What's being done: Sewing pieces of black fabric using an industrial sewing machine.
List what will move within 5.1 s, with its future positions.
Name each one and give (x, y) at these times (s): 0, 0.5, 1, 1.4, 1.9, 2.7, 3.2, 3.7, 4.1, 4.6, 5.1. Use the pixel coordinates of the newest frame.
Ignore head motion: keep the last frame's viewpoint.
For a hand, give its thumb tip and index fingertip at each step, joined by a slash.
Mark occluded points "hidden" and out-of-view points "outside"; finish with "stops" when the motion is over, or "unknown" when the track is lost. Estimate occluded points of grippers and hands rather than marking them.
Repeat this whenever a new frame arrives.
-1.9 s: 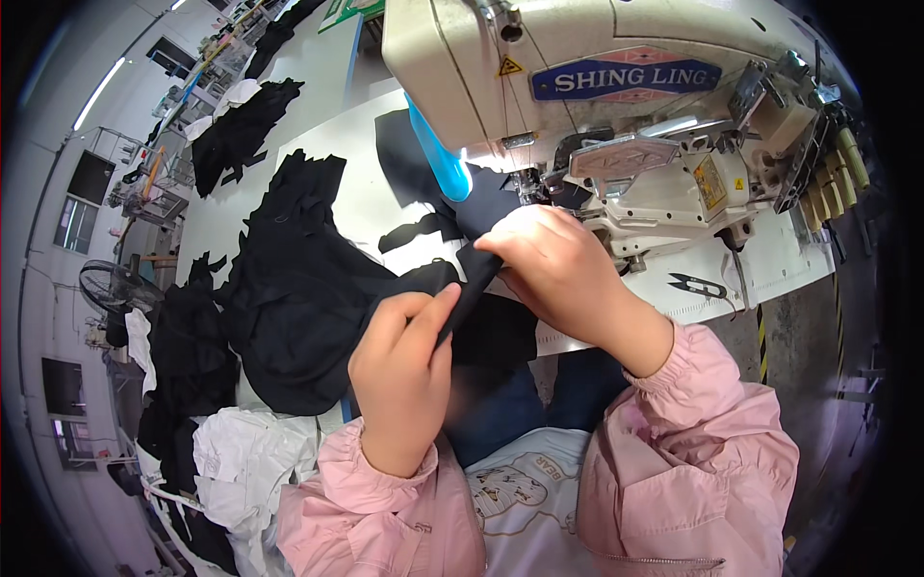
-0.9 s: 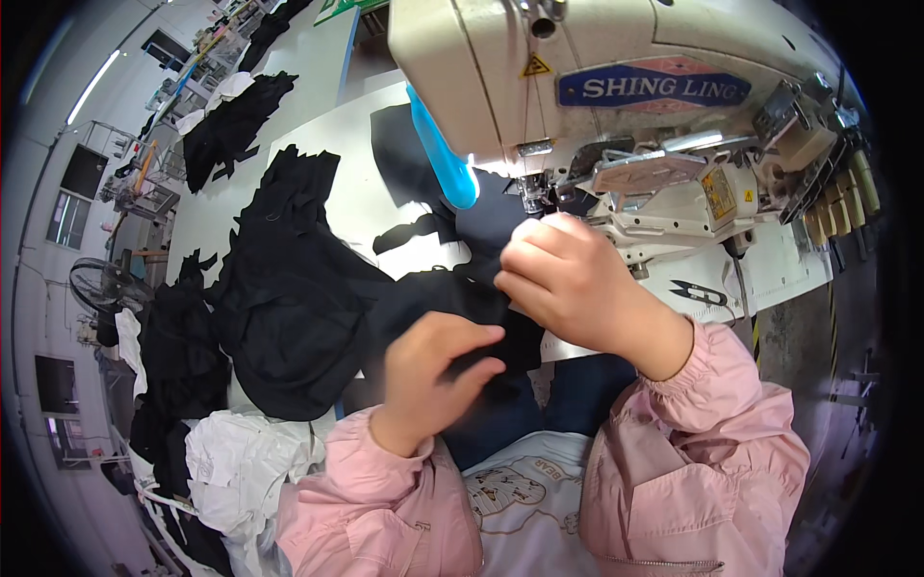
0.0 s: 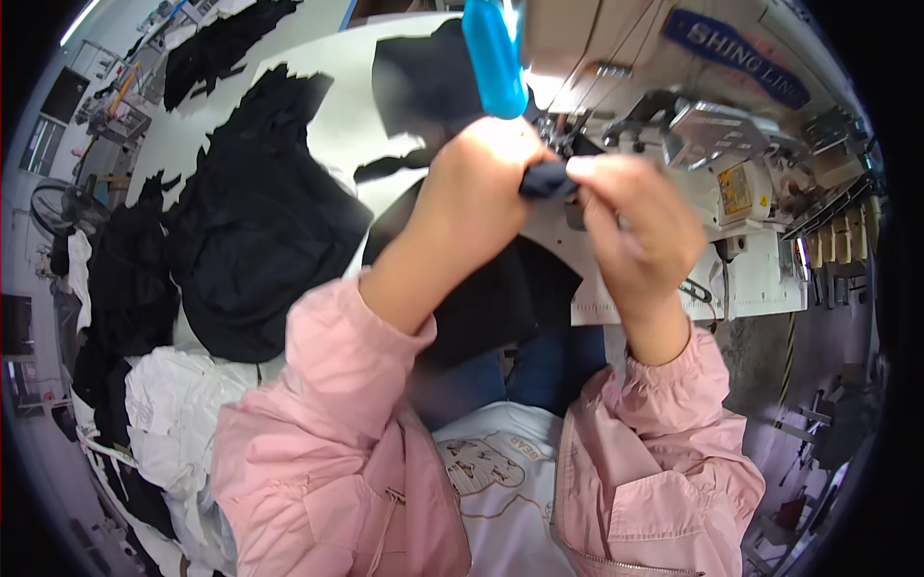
black fabric garment piece: (484, 274) (483, 282) (497, 267) (496, 263) (498, 264) (499, 260) (490, 230) (485, 224) (477, 244) (487, 215) (511, 262)
left hand: (537, 178)/(547, 169) (547, 179)/(547, 168) (523, 215)/(550, 190) (521, 217)/(551, 188) (511, 218)/(553, 187) (505, 221)/(551, 186) (457, 250)/(460, 238) (437, 277)/(472, 232) (434, 274)/(457, 228) (514, 299)/(524, 231) (523, 189)/(548, 170)
right hand: (580, 184)/(579, 170) (593, 187)/(592, 178) (546, 262)/(547, 250) (548, 257)/(546, 244) (553, 246)/(550, 234) (556, 228)/(554, 209) (554, 219)/(548, 201) (542, 219)/(536, 205) (508, 244)/(503, 227) (541, 284)/(539, 258) (587, 206)/(590, 191)

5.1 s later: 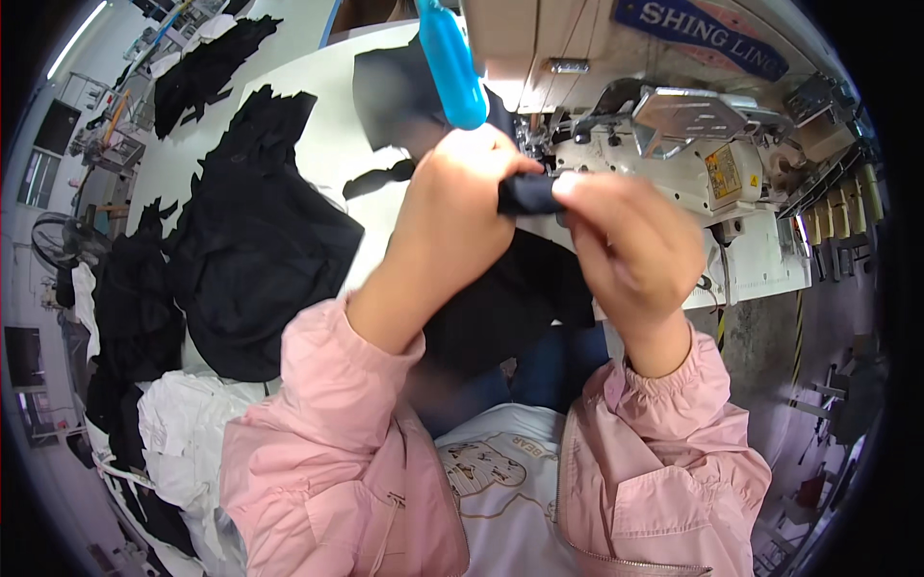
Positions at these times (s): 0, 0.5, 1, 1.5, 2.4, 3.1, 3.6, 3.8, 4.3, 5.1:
black fabric garment piece: (498, 267) (503, 261) (503, 263) (503, 263) (504, 259) (504, 255) (502, 246) (503, 243) (458, 237) (405, 224)
left hand: (507, 193)/(529, 172) (505, 198)/(529, 175) (518, 213)/(534, 197) (510, 220)/(533, 196) (502, 222)/(535, 195) (506, 215)/(530, 197) (500, 209)/(525, 191) (486, 213)/(517, 190) (450, 323)/(406, 245) (458, 330)/(421, 282)
right hand: (567, 206)/(567, 191) (555, 224)/(555, 214) (528, 285)/(530, 270) (535, 285)/(535, 271) (540, 265)/(538, 251) (544, 241)/(539, 227) (546, 225)/(537, 210) (543, 221)/(534, 207) (509, 263)/(500, 248) (435, 333)/(439, 313)

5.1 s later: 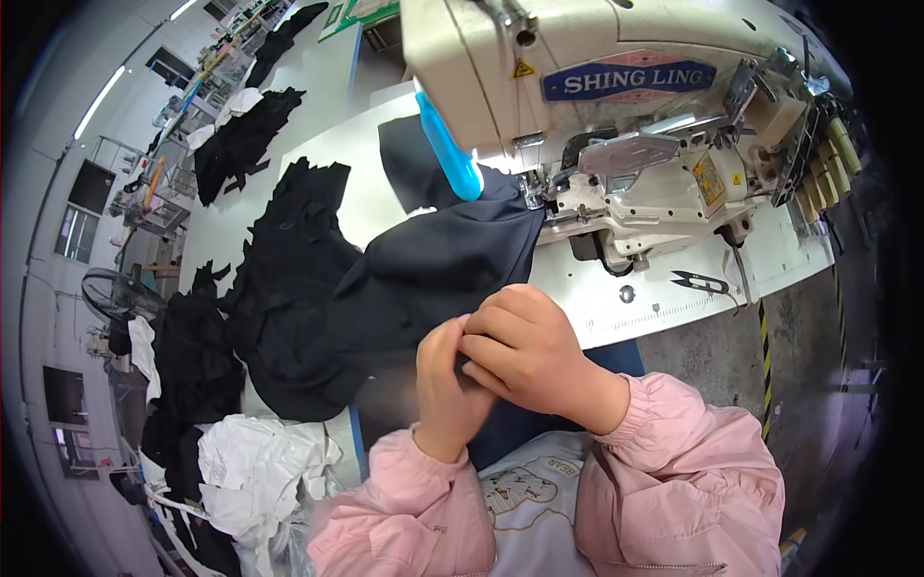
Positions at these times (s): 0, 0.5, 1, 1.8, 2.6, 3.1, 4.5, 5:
black fabric garment piece: (440, 274) (443, 275) (447, 270) (525, 283) (526, 286) (519, 290) (520, 274) (484, 276)
left hand: (493, 361)/(457, 320) (443, 319)/(450, 305) (469, 349)/(476, 339) (518, 224)/(530, 203) (535, 256)/(547, 227) (529, 261)/(548, 238) (510, 265)/(532, 239) (449, 337)/(470, 297)
right hand: (472, 363)/(473, 345) (528, 259)/(497, 246) (518, 286)/(521, 275) (564, 226)/(559, 215) (567, 301)/(564, 286) (556, 313)/(551, 298) (557, 263)/(551, 251) (531, 269)/(525, 254)

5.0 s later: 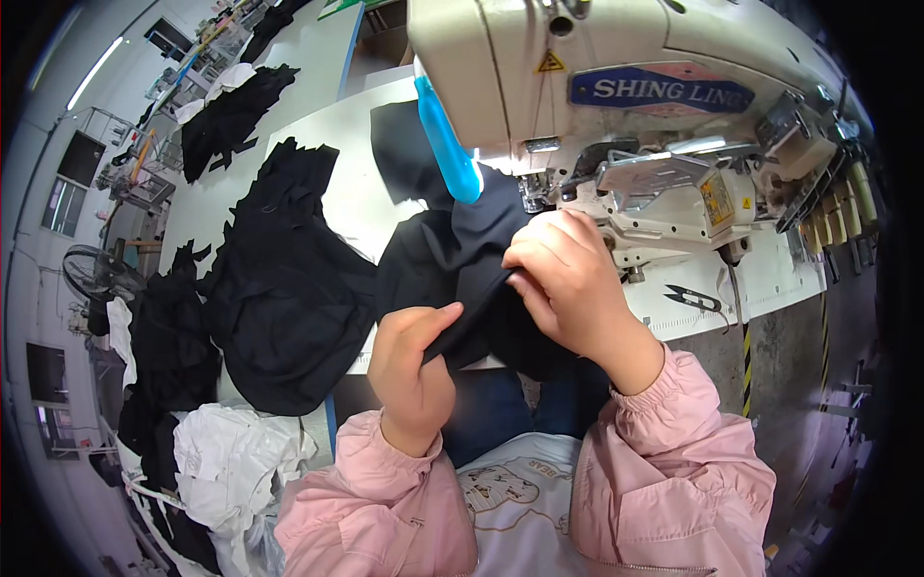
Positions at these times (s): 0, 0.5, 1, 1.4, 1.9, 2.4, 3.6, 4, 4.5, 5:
black fabric garment piece: (469, 281) (471, 287) (462, 278) (458, 238) (529, 272) (525, 276) (518, 280) stops
left hand: (429, 343)/(453, 304) (435, 310)/(437, 293) (435, 329)/(431, 340) (518, 304)/(533, 257) (512, 222)/(527, 202) (528, 234)/(529, 217) (515, 261)/(542, 234) (510, 262)/(542, 236) (508, 268)/(543, 239) (512, 258)/(539, 234)
right hand: (519, 274)/(514, 260) (512, 272)/(477, 262) (492, 281)/(482, 273) (543, 326)/(536, 312) (564, 230)/(563, 217) (562, 247)/(560, 234) (545, 317)/(542, 300) (550, 305)/(547, 287) (553, 302)/(547, 285) (551, 293)/(546, 278)

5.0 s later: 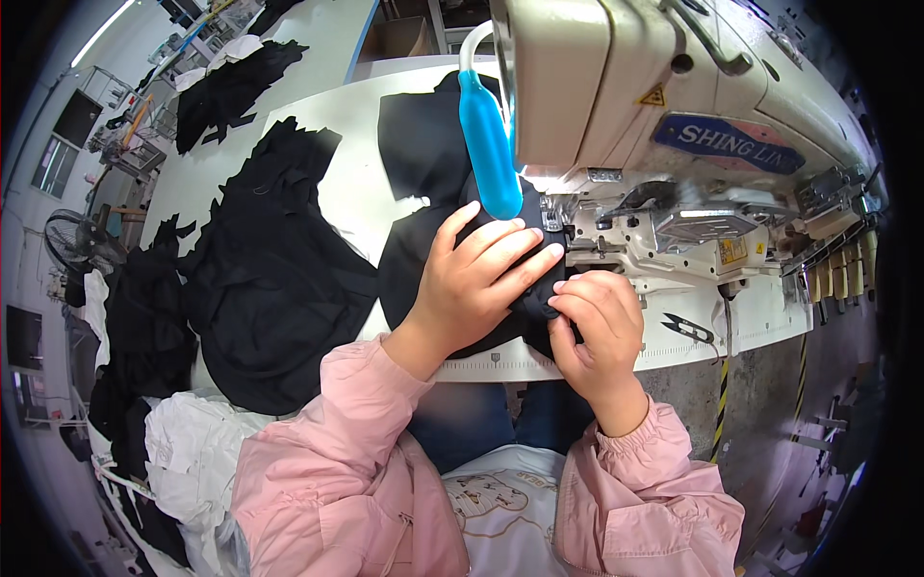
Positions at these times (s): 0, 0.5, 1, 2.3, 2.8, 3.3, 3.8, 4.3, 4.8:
black fabric garment piece: (523, 303) (517, 304) (488, 272) (433, 252) (436, 249) (438, 253) (464, 269) (427, 270) (478, 339)
left hand: (522, 273)/(554, 252) (525, 272)/(553, 257) (438, 308)/(452, 252) (456, 308)/(456, 269) (454, 310)/(452, 282) (465, 317)/(451, 307) (510, 371)/(503, 353) (520, 279)/(548, 241) (542, 249)/(538, 226)
right hand: (557, 314)/(557, 300) (557, 302)/(557, 286) (553, 290)/(548, 277) (509, 295)/(492, 279) (496, 284)/(498, 277) (501, 290)/(501, 282) (539, 331)/(535, 322) (562, 320)/(562, 309) (585, 253)/(588, 245)

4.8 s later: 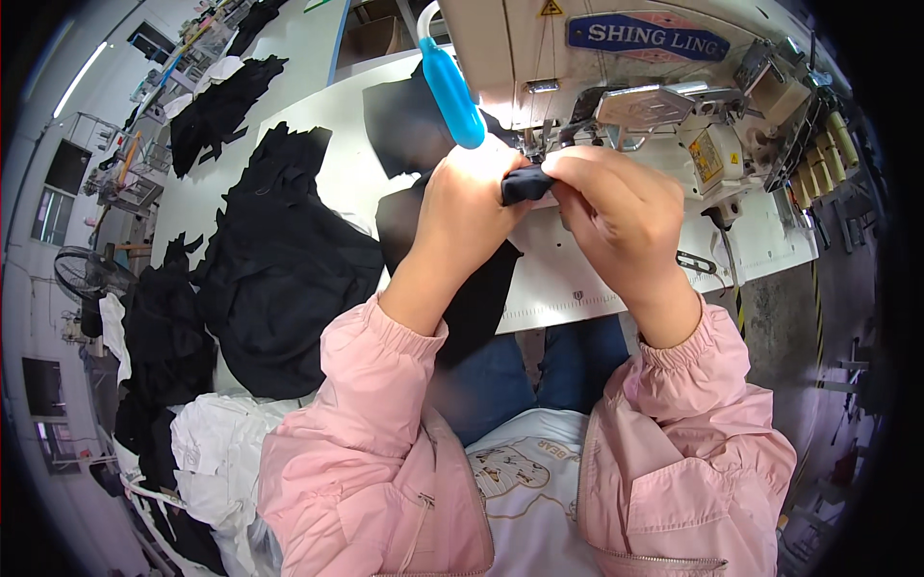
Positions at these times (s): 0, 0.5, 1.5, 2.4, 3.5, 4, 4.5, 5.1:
black fabric garment piece: (476, 281) (426, 223) (419, 229) (426, 206) (452, 242) (451, 218) (459, 230) (455, 227)
left hand: (526, 195)/(517, 172) (531, 206)/(538, 191) (511, 223)/(537, 193) (504, 222)/(540, 206) (398, 300)/(407, 263) (454, 262)/(461, 226) (439, 263)/(453, 260) (469, 283)/(458, 267)
right hand: (558, 180)/(555, 168) (565, 265)/(567, 253) (551, 274)/(549, 258) (549, 245)/(545, 230) (523, 236)/(517, 225) (489, 256)/(496, 238) (513, 225)/(500, 214) (517, 243)/(519, 231)

